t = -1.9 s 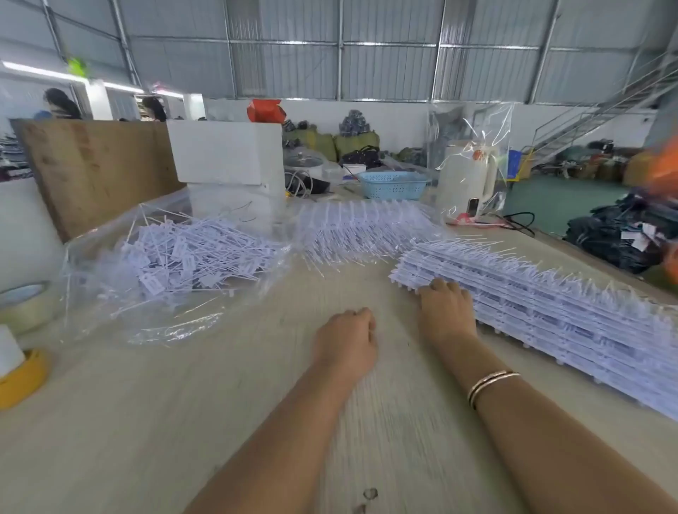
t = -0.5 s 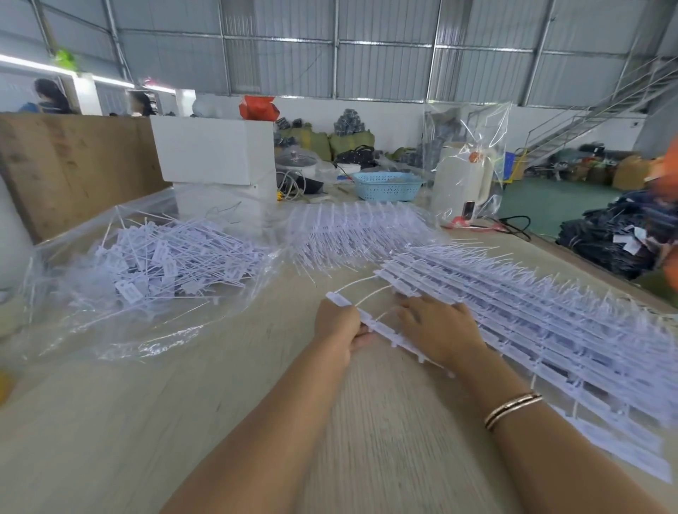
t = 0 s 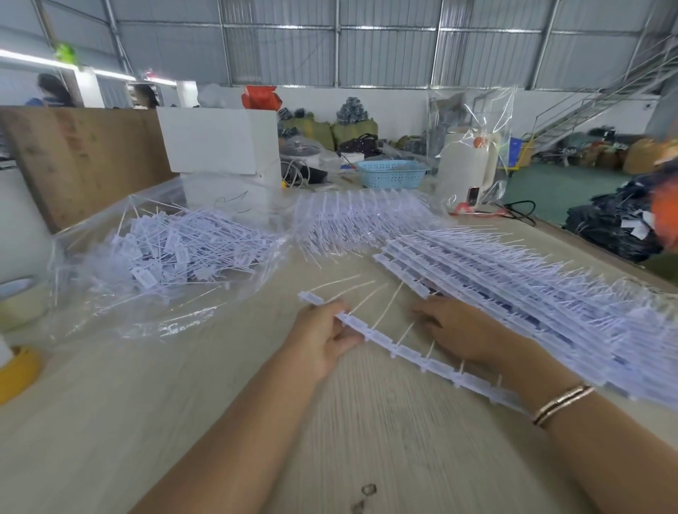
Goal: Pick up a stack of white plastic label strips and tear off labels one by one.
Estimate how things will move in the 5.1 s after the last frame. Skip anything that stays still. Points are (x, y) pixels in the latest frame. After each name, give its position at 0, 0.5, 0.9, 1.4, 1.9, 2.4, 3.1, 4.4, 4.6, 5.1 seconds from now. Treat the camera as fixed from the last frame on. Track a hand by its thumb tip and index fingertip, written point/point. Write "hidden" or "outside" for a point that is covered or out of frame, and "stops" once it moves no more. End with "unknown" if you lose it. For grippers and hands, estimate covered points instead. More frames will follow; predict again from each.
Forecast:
white plastic label strip: (434, 366) (383, 360) (289, 378) (313, 374) (312, 376) (285, 369) (300, 374) (306, 380) (317, 385) (264, 334)
left hand: (348, 307)/(350, 306) (289, 307)/(277, 291) (314, 293)/(318, 302) (351, 297)/(355, 306) (354, 299)/(359, 311) (341, 294)/(354, 302) (347, 303)/(348, 309) (340, 291)/(341, 294) (350, 319)/(348, 325) (364, 285)/(357, 304)
right hand: (425, 315)/(407, 308) (436, 320)/(415, 303) (405, 290)/(381, 285) (342, 285)/(347, 287) (349, 300)/(349, 301) (346, 291)/(346, 291) (348, 304)/(355, 309) (353, 282)/(360, 306) (360, 288)/(369, 311) (366, 284)/(376, 301)

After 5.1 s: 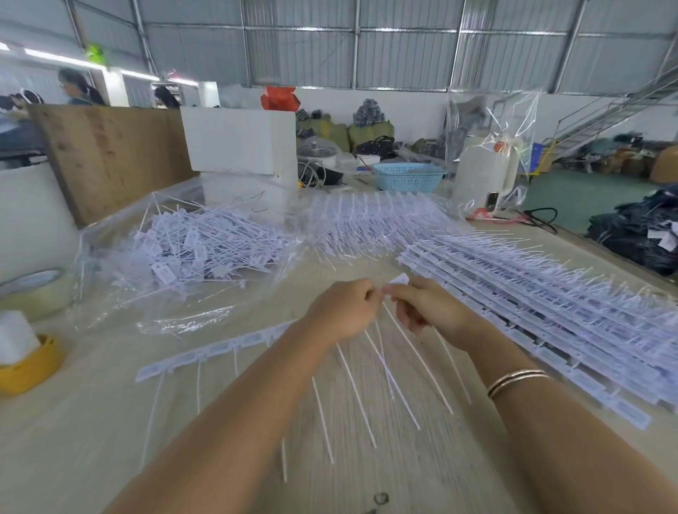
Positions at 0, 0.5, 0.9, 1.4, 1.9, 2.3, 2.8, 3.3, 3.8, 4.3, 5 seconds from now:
white plastic label strip: (278, 334) (262, 347) (221, 352) (219, 356) (240, 350) (233, 356) (227, 357) (223, 349) (229, 340) (243, 331) (257, 331)
white plastic label with tail: hidden hidden (363, 301) (343, 315) hidden hidden hidden hidden hidden hidden hidden
left hand: (379, 289)/(371, 307) (355, 284)/(353, 308) (334, 289)/(337, 306) (326, 298)/(341, 296) (330, 300)/(318, 322) (342, 294)/(334, 320) (341, 274)/(343, 301) (335, 275)/(331, 303) (322, 297)/(326, 310) (331, 294)/(317, 319) (343, 284)/(344, 307)
right hand: (381, 288)/(391, 305) (372, 289)/(365, 292) (349, 305)/(353, 307) (350, 319)/(338, 320) (365, 296)/(363, 312) (352, 302)/(357, 313) (352, 283)/(354, 296) (352, 285)/(355, 297) (357, 279)/(339, 282) (359, 296)/(357, 313) (359, 293)/(357, 304)

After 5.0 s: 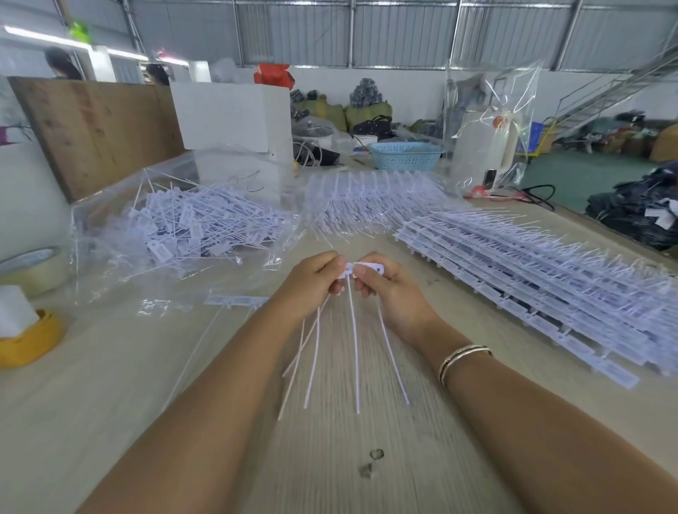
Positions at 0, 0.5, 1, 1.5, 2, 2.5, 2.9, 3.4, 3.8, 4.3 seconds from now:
white plastic label strip: (254, 303) (242, 298) (238, 294) (243, 300) (250, 301) (294, 292) (244, 299) (314, 276) (319, 281) (322, 276)
left hand: (339, 257)/(341, 279) (313, 260)/(328, 269) (319, 255)/(308, 286) (335, 266)/(319, 288) (337, 257)/(334, 281) (319, 244)/(322, 270) (318, 263)/(328, 279) (320, 257)/(320, 276) (334, 267)/(326, 289) (336, 254)/(334, 275)
right hand: (355, 266)/(353, 275) (342, 259)/(349, 253) (347, 267)/(346, 285) (340, 275)/(347, 292) (347, 269)/(346, 280) (359, 256)/(354, 267) (345, 257)/(345, 252) (354, 265)/(353, 279) (339, 270)/(340, 288) (342, 260)/(337, 274)

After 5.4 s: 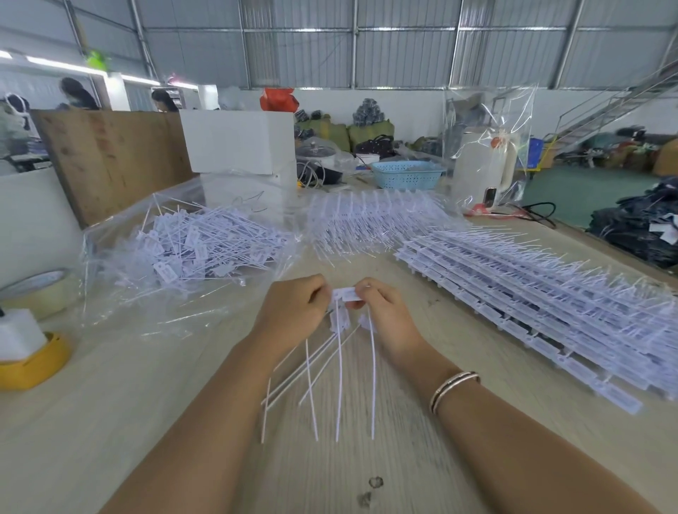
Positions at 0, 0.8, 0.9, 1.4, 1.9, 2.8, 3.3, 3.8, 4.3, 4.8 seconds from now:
white plastic label strip: (323, 297) (323, 294) (308, 287) (328, 298) (333, 295) (309, 281) (325, 298) (337, 291) (340, 283) (303, 269)
white plastic label with tail: hidden (363, 291) (374, 283) hidden hidden hidden hidden hidden hidden hidden
left hand: (325, 285)/(320, 306) (327, 273)/(328, 296) (311, 264)/(312, 288) (325, 293)/(338, 300) (322, 285)/(319, 305) (310, 261)/(314, 289) (314, 290)/(317, 304) (330, 285)/(331, 303) (335, 270)/(340, 290) (302, 253)/(301, 285)
right hand: (353, 289)/(352, 304) (346, 284)/(340, 296) (357, 277)/(348, 288) (335, 282)/(335, 304) (346, 289)/(346, 305) (355, 276)/(349, 284) (350, 278)/(342, 269) (347, 286)/(346, 296) (346, 282)/(339, 288) (338, 277)/(334, 287)

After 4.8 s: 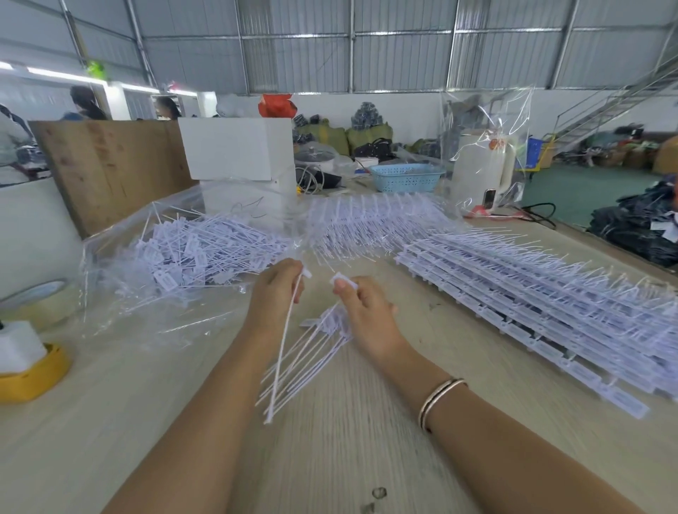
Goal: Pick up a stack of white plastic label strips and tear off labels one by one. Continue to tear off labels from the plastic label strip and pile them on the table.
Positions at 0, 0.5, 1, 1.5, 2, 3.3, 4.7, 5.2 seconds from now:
white plastic label strip: (302, 276) (357, 285) hidden hidden hidden hidden hidden hidden
white plastic label strip: hidden hidden hidden (518, 335) (516, 332) (316, 365) (242, 364) (234, 362)
small pile of white labels: (332, 327) (332, 327) (343, 325) (297, 315) (270, 314) stops
white plastic label with tail: (345, 282) (381, 331) (381, 331) hidden hidden hidden hidden hidden
left hand: (300, 260)/(300, 292) (356, 294)/(354, 290) (356, 346)/(313, 297) (291, 323)/(271, 287) (345, 327)/(343, 311) (344, 291)/(346, 313) (368, 299)/(360, 326) (359, 298)/(345, 329)
right hand: (338, 283)/(334, 293) (394, 283)/(380, 276) (398, 285)/(382, 282) (409, 297)/(397, 286) (451, 300)/(455, 290) (387, 272)/(386, 253) (367, 311)/(368, 324) (358, 312)/(363, 324)

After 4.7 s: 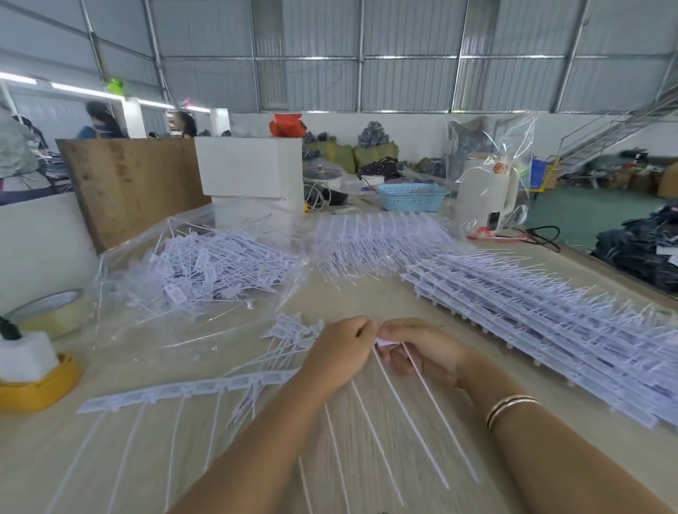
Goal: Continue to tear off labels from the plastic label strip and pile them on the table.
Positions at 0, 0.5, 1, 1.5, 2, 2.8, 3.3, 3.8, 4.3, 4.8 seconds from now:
white plastic label strip: (249, 382) (241, 380) (218, 386) (223, 386) (240, 385) (234, 386) (254, 371) (257, 372) (265, 368) (258, 364)
white plastic label with tail: hidden hidden (387, 311) (351, 337) (352, 349) stops
left hand: (373, 319)/(365, 347) (364, 319)/(351, 349) (323, 297)/(338, 312) (350, 318)/(354, 313) (348, 322)/(340, 350) (344, 326)/(347, 335) (343, 321)/(331, 347) (348, 314)/(341, 340) (346, 302)/(353, 329) (342, 308)/(344, 327)
right hand: (373, 332)/(373, 345) (364, 333)/(368, 345) (368, 303)/(377, 326) (352, 315)/(352, 340) (351, 332)/(361, 345) (371, 305)/(360, 320) (371, 311)/(366, 334) (358, 326)/(361, 342) (361, 313)/(358, 329) (370, 301)/(362, 305)

